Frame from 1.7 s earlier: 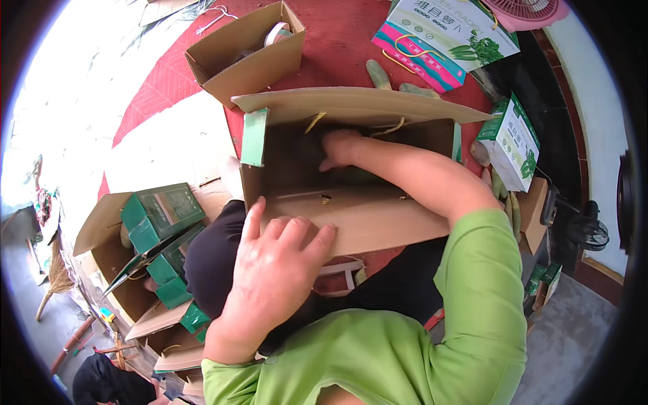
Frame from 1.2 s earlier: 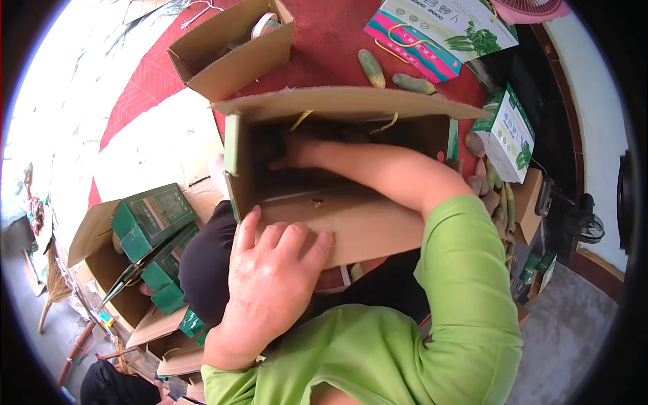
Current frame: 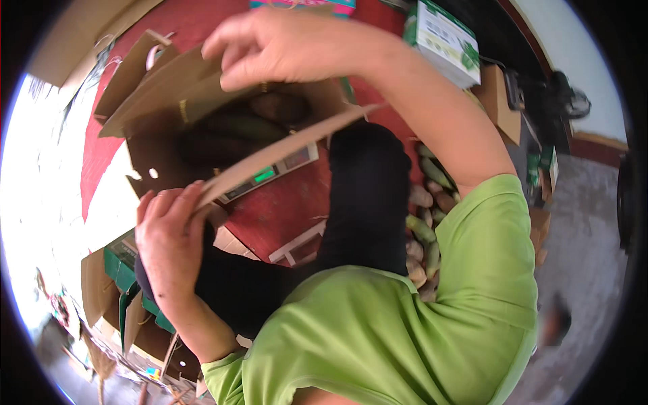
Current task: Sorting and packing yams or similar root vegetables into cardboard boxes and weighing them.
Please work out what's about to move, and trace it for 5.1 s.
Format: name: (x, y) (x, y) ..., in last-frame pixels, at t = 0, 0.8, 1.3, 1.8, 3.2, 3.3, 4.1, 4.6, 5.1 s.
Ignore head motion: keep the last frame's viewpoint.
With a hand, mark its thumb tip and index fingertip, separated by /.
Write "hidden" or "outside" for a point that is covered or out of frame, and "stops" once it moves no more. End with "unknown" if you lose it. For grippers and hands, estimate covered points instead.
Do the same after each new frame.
green cardboard gift box with yellow handles: (233, 132) (249, 108) (242, 108) (251, 112) (249, 130) (252, 133) (247, 132) (259, 131) (243, 133)
short green radish with yellow tip: hidden hidden hidden hidden hidden hidden hidden (413, 216) (427, 152)
left hand: (199, 209)/(196, 183) (182, 183)/(177, 167) (179, 188)/(172, 170) (203, 188)/(188, 170) (214, 182)/(202, 166) (209, 185)/(198, 168) (172, 179)/(169, 162) (202, 176)/(184, 162) (207, 177)/(188, 166)
right hand: (230, 81)/(217, 55) (383, 209)/(383, 203) (394, 216)/(402, 194) (395, 208)/(398, 201) (329, 80)/(315, 40) (369, 80)/(364, 52) (394, 214)/(393, 203) (408, 215)/(405, 207) (441, 163)/(450, 147)

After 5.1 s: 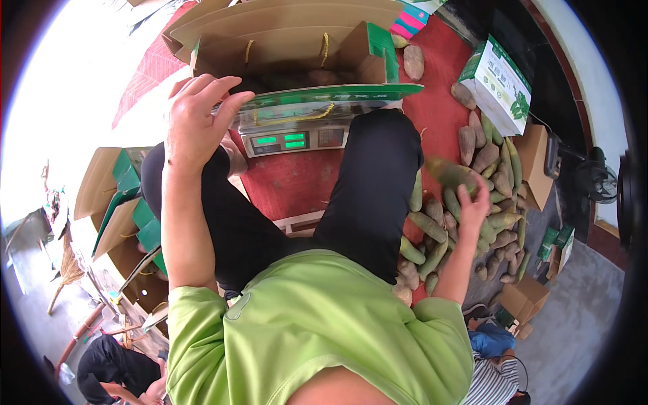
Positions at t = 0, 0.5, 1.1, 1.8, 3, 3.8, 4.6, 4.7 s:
green cardboard gift box with yellow handles: (294, 73) (287, 70) (285, 79) (297, 76) (309, 70) (296, 71) (302, 75) (301, 76)
short green radish with yellow tip: (452, 176) (375, 41) hidden hidden (285, 83) (285, 83) hidden hidden
long pale green radish: (428, 227) (428, 227) (428, 227) (428, 227) (417, 230) (449, 80) (330, 71) (330, 71)
left hand: (249, 96)/(236, 82) (249, 93)/(238, 81) (247, 92)/(233, 82) (215, 88)/(217, 79) (242, 101)/(231, 81) (247, 113)/(242, 105) (245, 99)/(239, 79) (244, 98)/(238, 77)
right hand: (462, 187)/(475, 175) (403, 34)/(411, 13) (352, 34)/(352, 24) (370, 214)/(370, 213) (418, 249)/(430, 239) (477, 118)/(477, 99) (415, 181)/(417, 176) (400, 204)/(401, 200)

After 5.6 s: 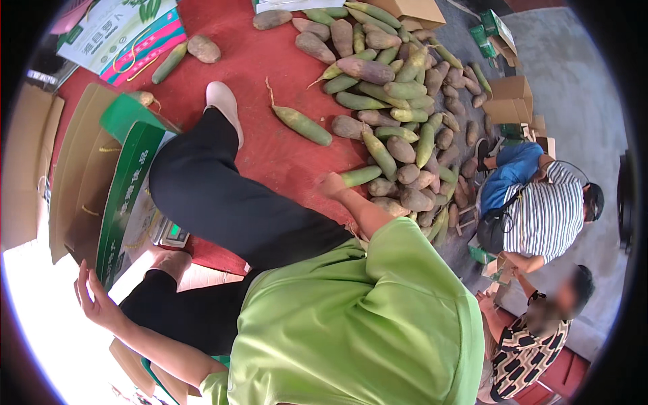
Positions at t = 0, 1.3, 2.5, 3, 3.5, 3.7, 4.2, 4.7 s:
green cardboard gift box with yellow handles: (113, 182) (114, 189) (105, 197) (109, 191) (111, 194) (110, 196) (107, 200) (94, 225)
green radish with thin root: (379, 154) (369, 152) (126, 197) stops
left hand: (89, 273)/(84, 262) (104, 269)/(96, 259) (107, 271)/(101, 265) (103, 271)/(95, 263) (114, 249)/(100, 244) (114, 255)/(99, 249) (110, 257)/(96, 251) (96, 265)/(89, 262)
right hand: (316, 183)/(316, 184) (367, 163)/(373, 146) (179, 88)/(179, 70) (314, 192)/(313, 189) (318, 187)/(319, 187) (307, 195)/(309, 191) (311, 183)/(312, 184) (291, 128)/(289, 116)

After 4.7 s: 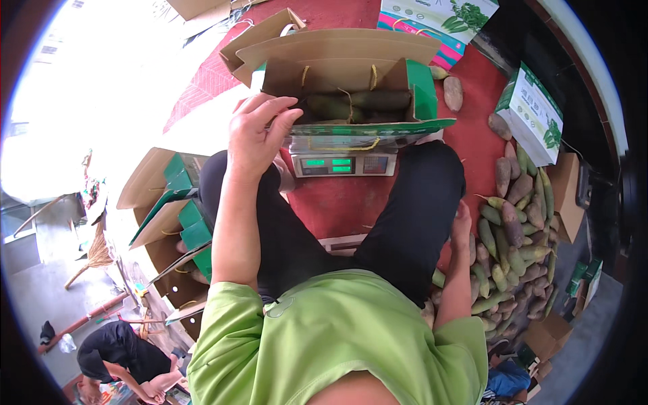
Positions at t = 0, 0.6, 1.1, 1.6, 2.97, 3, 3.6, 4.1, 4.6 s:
green cardboard gift box with yellow handles: (344, 99) (327, 109) (341, 94) (365, 80) (363, 83) (362, 84) (361, 84) (366, 85) (368, 83)
green cardboard gift box with yellow handles: (194, 322) (194, 322) (194, 322) (194, 322) (189, 292) (192, 292) (205, 288) (237, 315) (222, 328)
left hand: (298, 113)/(293, 103) (297, 96)/(291, 95) (273, 107)/(269, 106) (222, 208)/(222, 206) (250, 257)/(246, 257) (253, 258)/(249, 259) (260, 283)/(259, 282) (291, 354)/(287, 352) (233, 284)/(231, 284)
right hand: (451, 208)/(456, 200) (450, 59)/(452, 46) (444, 71)/(444, 67) (435, 79)/(432, 80) (436, 71)/(433, 82) (434, 71)/(431, 82) (431, 70)/(431, 81) (433, 69)/(433, 79) (436, 68)/(436, 79)

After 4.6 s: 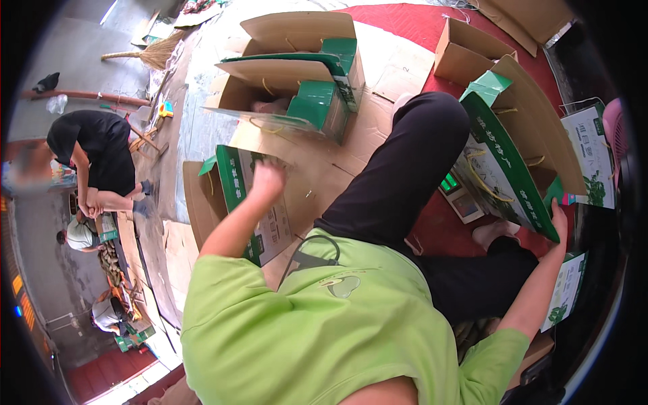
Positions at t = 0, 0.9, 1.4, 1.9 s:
green cardboard gift box with yellow handles: (238, 208) (239, 251) (234, 238) (234, 238)
left hand: (278, 178)/(275, 176) (196, 228)/(192, 225) (294, 163)/(292, 148) (292, 128)/(295, 128)

